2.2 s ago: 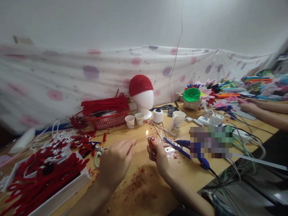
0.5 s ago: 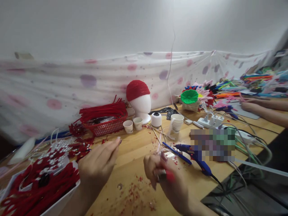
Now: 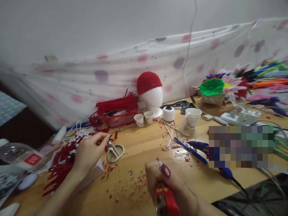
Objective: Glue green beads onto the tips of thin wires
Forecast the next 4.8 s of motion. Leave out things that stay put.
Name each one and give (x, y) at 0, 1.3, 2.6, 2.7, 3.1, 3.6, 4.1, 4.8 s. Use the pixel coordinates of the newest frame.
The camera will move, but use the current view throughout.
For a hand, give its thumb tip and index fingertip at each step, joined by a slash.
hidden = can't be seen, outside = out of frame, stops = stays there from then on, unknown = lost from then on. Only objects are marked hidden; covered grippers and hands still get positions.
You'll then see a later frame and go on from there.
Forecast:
red lighter: (165, 201) (147, 169) (142, 155) (133, 153) (124, 162) (124, 161) (121, 163) (124, 163)
thin red wire: hidden hidden (143, 169) (135, 168) (122, 173) (120, 174) (118, 174) (120, 172)
left hand: (109, 135)/(110, 136) (117, 140)/(115, 136) (145, 157)/(146, 156) (137, 154)/(138, 153) (123, 157)/(123, 154) (122, 159)/(123, 153) (119, 160)/(121, 152) (122, 161)/(123, 153)
right hand: (158, 163)/(160, 204) (150, 158)/(149, 177) (146, 171)/(142, 151) (163, 176)/(157, 161) (265, 166)/(266, 155) (246, 160)/(266, 144) (258, 156)/(257, 137) (240, 154)/(240, 136)

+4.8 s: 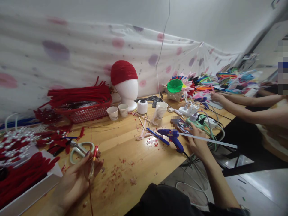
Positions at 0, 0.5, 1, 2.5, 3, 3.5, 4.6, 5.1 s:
red lighter: (94, 161) (95, 161) (95, 161) (95, 161) (99, 159) (103, 147) (125, 132) (128, 134)
thin red wire: (90, 171) (91, 169) (91, 169) (92, 169) (90, 184) (95, 168) (100, 116) (109, 124)
left hand: (92, 158)/(93, 150) (91, 159)/(94, 151) (92, 160)/(95, 151) (92, 159)/(95, 152) (97, 155)/(100, 151) (102, 141)/(107, 140) (93, 125)/(95, 127) (102, 129)/(102, 132)
right hand: (188, 134)/(189, 122) (187, 133)/(190, 122) (184, 134)/(190, 122) (216, 145)/(213, 148) unknown

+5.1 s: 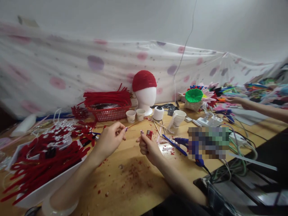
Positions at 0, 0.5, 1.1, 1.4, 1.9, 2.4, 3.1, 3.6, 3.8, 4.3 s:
red lighter: (148, 137) (150, 138) (154, 136) (156, 136) (155, 136) (153, 136) (148, 139) (152, 138) (154, 135) hidden
thin red wire: (133, 125) (135, 126) (137, 128) (137, 128) (137, 128) (138, 129) (138, 130) (139, 130) (138, 127) (135, 127)
left hand: (127, 129)/(126, 132) (126, 129)/(126, 132) (128, 131)/(128, 133) (127, 131)/(128, 133) (127, 130)/(127, 132) (128, 131)/(128, 133) (130, 133)/(130, 134) (131, 133)/(131, 136) (130, 132)/(129, 134) (128, 131)/(127, 132)
right hand: (142, 130)/(138, 140) (150, 128)/(149, 143) (154, 130)/(153, 139) (156, 130)/(155, 138) (156, 129)/(154, 138) (155, 130)/(152, 139) (149, 130)/(147, 143) (153, 130)/(151, 141) (156, 127)/(151, 139) unknown

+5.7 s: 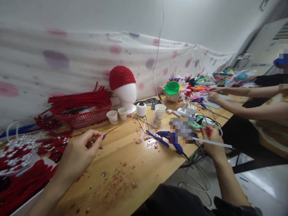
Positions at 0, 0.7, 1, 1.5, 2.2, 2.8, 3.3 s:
red lighter: (208, 131) (210, 134) (214, 137) (223, 142) (221, 152) (229, 149) hidden
thin red wire: (111, 130) (110, 130) (110, 130) (107, 131) (89, 135) (105, 132) (114, 134)
left hand: (103, 137)/(102, 138) (103, 136)/(102, 138) (103, 137)/(100, 138) (96, 137)/(96, 139) (77, 143)/(81, 146) (94, 139)/(95, 141) (102, 141)/(102, 144)
right hand: (201, 129)/(203, 131) (202, 131)/(203, 132) (205, 131)/(203, 135) (215, 139)/(212, 145) (204, 149)/(200, 149) (211, 140)/(207, 142) unknown

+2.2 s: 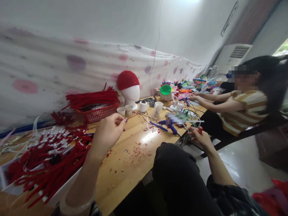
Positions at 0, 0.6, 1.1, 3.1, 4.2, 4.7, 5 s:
red lighter: (200, 130) (204, 128) hidden hidden hidden (222, 110) (208, 113)
thin red wire: (130, 117) (131, 118) (135, 121) (137, 125) stops
left hand: (125, 121)/(125, 124) (126, 123)/(125, 125) (130, 125)/(127, 128) (132, 127)/(130, 131) (131, 127)/(128, 131) stops
right hand: (191, 129)/(188, 130) (195, 124)/(192, 126) unknown

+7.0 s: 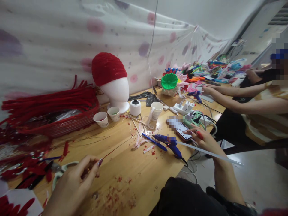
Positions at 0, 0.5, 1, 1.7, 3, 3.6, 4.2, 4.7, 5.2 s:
red lighter: (200, 136) (219, 142) (211, 141) (204, 140) (201, 134) (164, 147) (113, 165) (118, 171) (121, 166)
thin red wire: (111, 151) (111, 151) (111, 151) (111, 152) (110, 152) (106, 149) (100, 161) (97, 163) (97, 168)
left hand: (99, 164)/(98, 167) (99, 165)/(98, 165) (99, 165)/(97, 165) (99, 166)/(98, 167) (97, 165)/(97, 166) (92, 166)/(94, 167) (86, 178)/(90, 177) (83, 181)/(90, 175) (85, 187)/(91, 179)
right hand: (191, 133)/(187, 134) (204, 137)/(199, 137) (200, 139)/(194, 138) (195, 137)/(190, 135) (195, 131)/(191, 128) unknown

